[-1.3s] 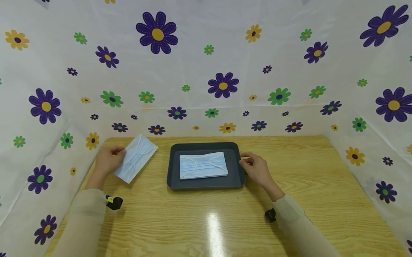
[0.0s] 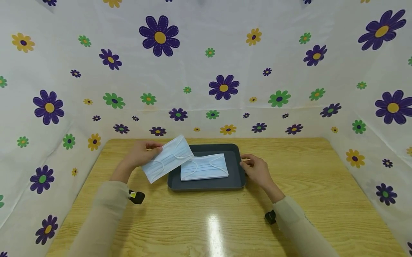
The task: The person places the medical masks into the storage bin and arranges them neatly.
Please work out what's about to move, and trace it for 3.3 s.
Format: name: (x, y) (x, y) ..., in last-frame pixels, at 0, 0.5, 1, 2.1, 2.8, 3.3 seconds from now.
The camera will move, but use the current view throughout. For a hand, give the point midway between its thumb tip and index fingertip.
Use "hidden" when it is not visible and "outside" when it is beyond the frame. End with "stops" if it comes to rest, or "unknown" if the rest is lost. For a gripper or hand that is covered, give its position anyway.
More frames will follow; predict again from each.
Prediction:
light blue medical mask: (168, 158) (178, 160) (187, 160) (204, 164) stops
left hand: (165, 148) (176, 149) (187, 150) (206, 152) (206, 154) unknown

